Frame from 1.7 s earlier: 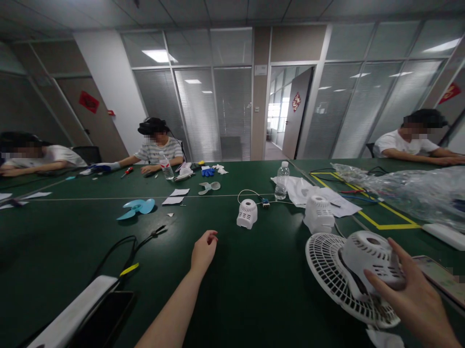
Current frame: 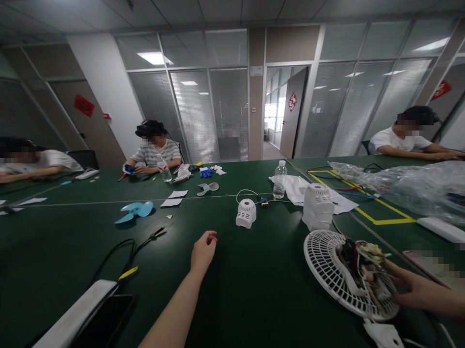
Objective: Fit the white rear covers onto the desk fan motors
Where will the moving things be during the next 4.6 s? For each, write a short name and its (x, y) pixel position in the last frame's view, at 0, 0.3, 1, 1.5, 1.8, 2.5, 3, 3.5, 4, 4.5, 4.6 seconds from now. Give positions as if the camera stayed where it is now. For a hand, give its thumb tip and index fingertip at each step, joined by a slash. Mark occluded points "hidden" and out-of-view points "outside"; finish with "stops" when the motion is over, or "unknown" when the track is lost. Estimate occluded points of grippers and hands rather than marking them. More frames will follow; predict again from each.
white desk fan with motor and grille: (351, 274) (318, 270) (251, 263) (252, 263) (252, 262) (247, 270) (246, 268) (249, 259) (250, 255) (247, 255) (246, 256)
white vented rear motor cover: (246, 214) (246, 214) (246, 214) (244, 210) (247, 207) (254, 245) (252, 245) (251, 234) stops
left hand: (213, 238)/(216, 233) (215, 237)/(217, 233) (222, 237)/(222, 234) (226, 243)/(225, 233) (226, 241)/(224, 233) (226, 240)/(223, 236) (228, 246)/(222, 229) (246, 267)/(235, 228) (244, 261)/(238, 228) stops

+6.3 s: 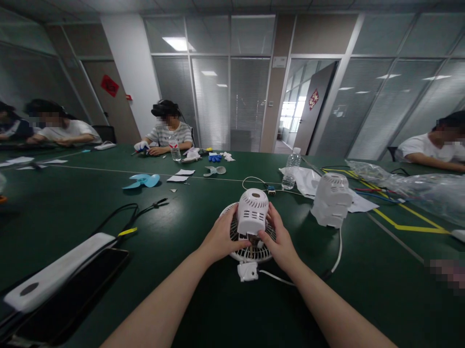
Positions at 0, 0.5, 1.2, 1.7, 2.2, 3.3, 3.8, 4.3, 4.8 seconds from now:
right hand: (260, 229)/(270, 203) (259, 231)/(269, 204) (257, 238)/(269, 205) (252, 234)/(268, 203) (253, 234)/(267, 202) (255, 237)/(267, 202) (255, 236)/(267, 202) (255, 242)/(266, 203) (255, 235)/(267, 202)

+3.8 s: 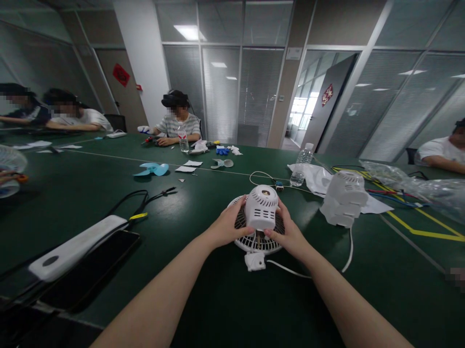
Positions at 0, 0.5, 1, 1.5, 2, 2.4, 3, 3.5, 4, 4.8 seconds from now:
right hand: (265, 229)/(278, 196) (264, 234)/(277, 196) (265, 228)/(278, 195) (264, 228)/(278, 196) (261, 230)/(279, 196) (262, 229)/(277, 196) (262, 229)/(277, 195) (262, 230)/(278, 196) (261, 236)/(276, 198) (260, 237)/(273, 199)

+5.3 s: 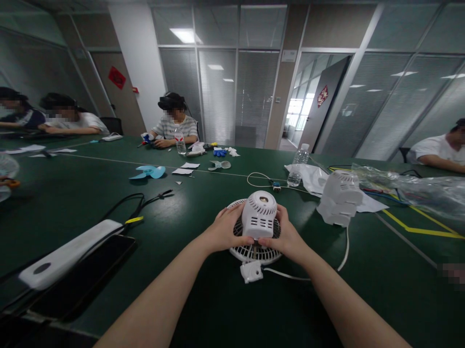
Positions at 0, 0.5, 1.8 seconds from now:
white desk fan with motor and grille: (254, 237) (252, 234) (370, 267)
white vented rear motor cover: (259, 215) (259, 215) (395, 254)
left hand: (253, 240)/(249, 202) (227, 202)/(226, 193) (228, 214)/(229, 207)
right hand: (258, 239)/(270, 202) (258, 245)/(273, 198) (401, 278)/(445, 246)

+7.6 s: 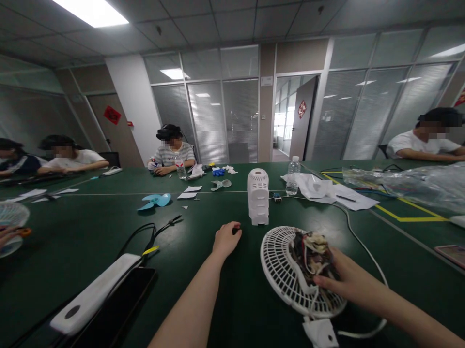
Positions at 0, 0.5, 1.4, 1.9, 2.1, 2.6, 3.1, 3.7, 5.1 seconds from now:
white vented rear motor cover: (258, 183) (258, 183) (258, 183) (258, 183) (258, 183) (255, 180) (268, 174) (303, 213) (273, 231)
white desk fan with motor and grille: (303, 270) (266, 256) (263, 253) (263, 251) (264, 252) (263, 250) (263, 251) (264, 251) (271, 254)
left hand: (240, 229)/(241, 224) (240, 226)/(243, 228) (239, 224)/(240, 222) (239, 224)/(240, 220) (239, 224)/(241, 220) (241, 223)/(240, 220) (240, 223)/(240, 221) (241, 223)/(241, 221) (263, 240)/(259, 217)
right hand: (315, 273)/(310, 244) (274, 273)/(283, 232) (275, 273)/(274, 234) (287, 257)/(273, 226) (281, 223)/(273, 204) (254, 187)/(256, 170) (270, 183)/(280, 165) (312, 224)/(320, 206) (281, 249)/(287, 216)

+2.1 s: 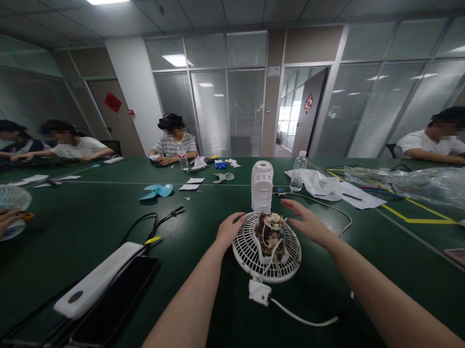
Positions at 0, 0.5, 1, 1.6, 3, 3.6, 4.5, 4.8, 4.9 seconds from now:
white vented rear motor cover: (262, 175) (262, 174) (277, 168) (312, 209) (279, 227) stops
white desk fan with motor and grille: (267, 246) (267, 245) (267, 246) (268, 245) (278, 250) stops
left hand: (243, 218)/(245, 214) (245, 217)/(244, 214) (244, 216)/(244, 214) (245, 217)/(245, 215) (269, 235)/(266, 211) (266, 230)/(267, 213) (265, 227)/(264, 209) (267, 227)/(267, 213) (268, 228)/(268, 215)
right hand: (289, 219)/(280, 199) (261, 181)/(264, 163) (280, 177)/(291, 158) (324, 221)/(332, 203) (289, 246)/(296, 211) (288, 246)/(295, 210) (289, 242)/(293, 212) stops

